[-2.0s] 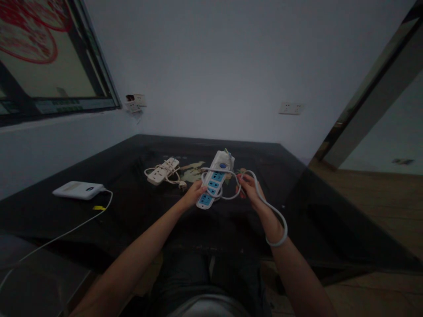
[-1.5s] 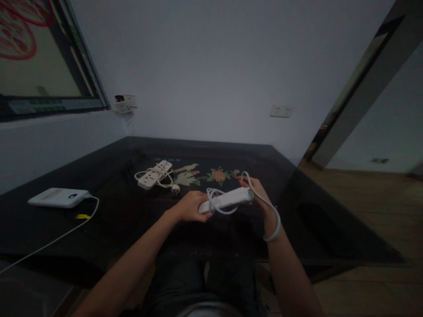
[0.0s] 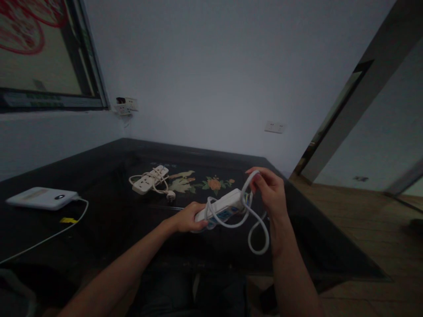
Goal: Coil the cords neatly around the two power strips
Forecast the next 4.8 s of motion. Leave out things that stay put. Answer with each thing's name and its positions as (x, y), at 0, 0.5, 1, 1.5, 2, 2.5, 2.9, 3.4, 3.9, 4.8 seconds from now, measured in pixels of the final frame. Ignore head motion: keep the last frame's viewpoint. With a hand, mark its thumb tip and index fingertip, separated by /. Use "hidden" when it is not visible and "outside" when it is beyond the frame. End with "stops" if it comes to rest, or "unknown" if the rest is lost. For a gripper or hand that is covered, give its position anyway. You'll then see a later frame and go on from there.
white power strip with blue sockets and cord: (221, 210) (219, 206) (216, 200) (198, 182) (194, 182) (198, 183) (196, 181) (195, 181) (199, 182) (206, 187)
left hand: (209, 224)/(213, 217) (207, 220)/(208, 217) (203, 213)/(206, 213) (195, 185)/(188, 174) (192, 182)/(190, 177) (193, 182)/(198, 184) (194, 182)/(193, 182) (193, 182)/(192, 181) (196, 185)/(194, 178) (199, 194)/(201, 181)
right hand: (252, 174)/(245, 174) (239, 181)/(231, 179) (217, 197)/(216, 196) (221, 208)/(218, 207) (226, 233)/(222, 221) (231, 244)/(228, 223) (222, 242)/(219, 225) (218, 258)/(215, 250) (231, 218)/(225, 221) (217, 207)/(211, 204)

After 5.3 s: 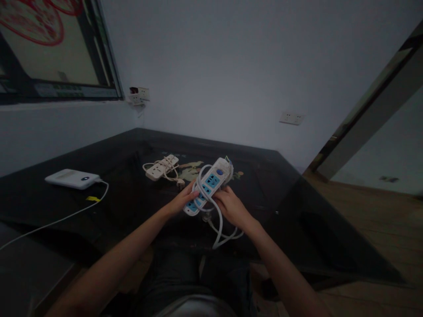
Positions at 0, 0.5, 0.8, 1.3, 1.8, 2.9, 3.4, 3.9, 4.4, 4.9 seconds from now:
white power strip with blue sockets and cord: (208, 186) (202, 188) (201, 195) (203, 201) (195, 201) (169, 205) (180, 194) (199, 193) (204, 197) (207, 195)
left hand: (200, 192)/(205, 181) (195, 193)/(198, 185) (192, 200)/(197, 190) (194, 208)/(199, 195) (186, 206)/(192, 196) (164, 211)/(173, 209) (179, 201)/(175, 193) (199, 200)/(196, 188) (209, 211)/(203, 189) (215, 219)/(204, 192)
right hand: (214, 200)/(207, 201) (218, 209)/(213, 208) (210, 213)/(208, 215) (206, 224)/(207, 214) (240, 187)/(244, 185) unknown

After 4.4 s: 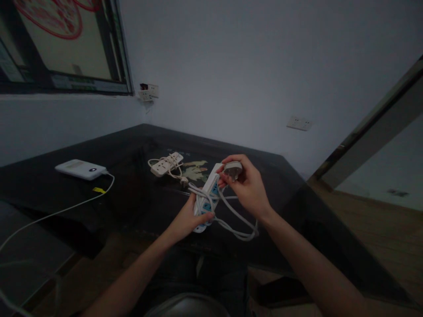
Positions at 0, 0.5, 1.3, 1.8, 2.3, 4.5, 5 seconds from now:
white power strip with blue sockets and cord: (209, 197) (212, 196) (229, 218) (213, 207) (208, 200) (206, 204) (213, 204)
left hand: (213, 212)/(207, 189) (218, 220)/(208, 192) (215, 253)/(220, 213) (201, 229)/(208, 208) (205, 212)/(203, 200) (205, 214)/(205, 208) (212, 217)/(211, 206)
right hand: (221, 173)/(224, 163) (215, 191)/(218, 184) (254, 204)/(248, 199) (249, 197)/(243, 199) (256, 210)/(252, 211) (365, 187)/(372, 184) (239, 169)/(245, 173)

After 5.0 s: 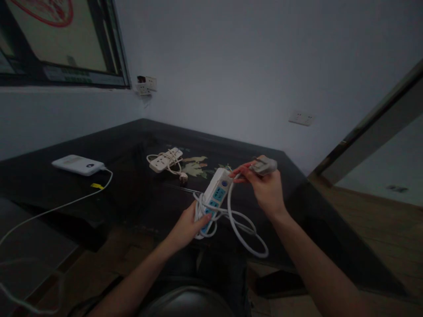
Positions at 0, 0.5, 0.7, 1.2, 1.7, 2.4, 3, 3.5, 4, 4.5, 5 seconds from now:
white power strip with blue sockets and cord: (213, 201) (224, 214) (209, 201) (194, 193) (202, 199) (212, 205) (225, 214) (224, 216) (225, 215) (214, 205) (218, 218)
left hand: (211, 213)/(210, 203) (215, 237)/(217, 220) (206, 221)/(204, 206) (196, 199)/(196, 196) (202, 210)/(200, 203) (208, 225)/(208, 210) (209, 233)/(215, 219) (208, 234)/(215, 217) (215, 237)/(218, 222) (210, 216)/(211, 208) (209, 226)/(218, 229)
right hand: (239, 165)/(246, 169) (227, 166)/(232, 167) (238, 180)/(242, 182) (249, 241)/(248, 243) (255, 227)/(248, 223) (267, 210)/(258, 215) (255, 200)/(248, 200) (247, 201)/(250, 209) (228, 215)/(223, 207) (246, 215)/(238, 209) (246, 195)/(244, 180)

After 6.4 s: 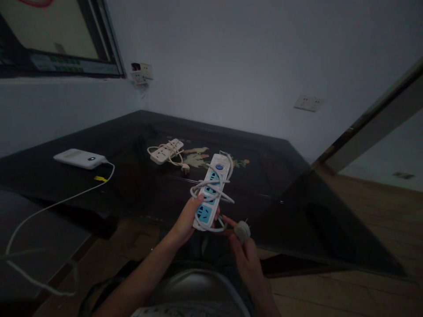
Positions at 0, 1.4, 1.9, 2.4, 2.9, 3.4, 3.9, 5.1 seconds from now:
white power strip with blue sockets and cord: (212, 190) (226, 210) (224, 210) (219, 204) (209, 197) (205, 195) (210, 201) (214, 208)
left hand: (206, 194)/(216, 201) (224, 230)/(227, 212) (225, 229)/(227, 206) (213, 217)/(217, 203) (206, 206)/(212, 207) (203, 205)/(214, 206) (205, 217)/(216, 217) (202, 227)/(221, 232)

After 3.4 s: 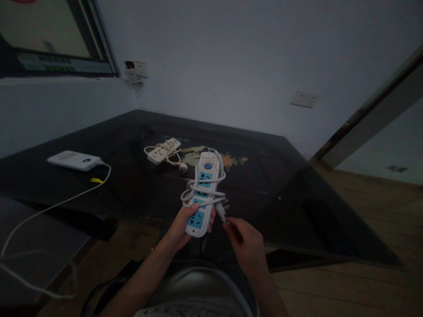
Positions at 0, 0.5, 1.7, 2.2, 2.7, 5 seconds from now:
white power strip with blue sockets and cord: (203, 194) (208, 199) (212, 206) (219, 214) (222, 208) (189, 153)
left hand: (200, 204)/(212, 204) (202, 215)/(214, 215) (199, 225)/(219, 230) (209, 245)/(228, 230) (216, 228)/(224, 215) (187, 149)/(186, 149)
right hand: (226, 226)/(223, 222) (225, 222)/(223, 218) (236, 226)/(235, 224) (239, 229)/(246, 232) (250, 218)/(261, 205) (194, 158)/(191, 145)

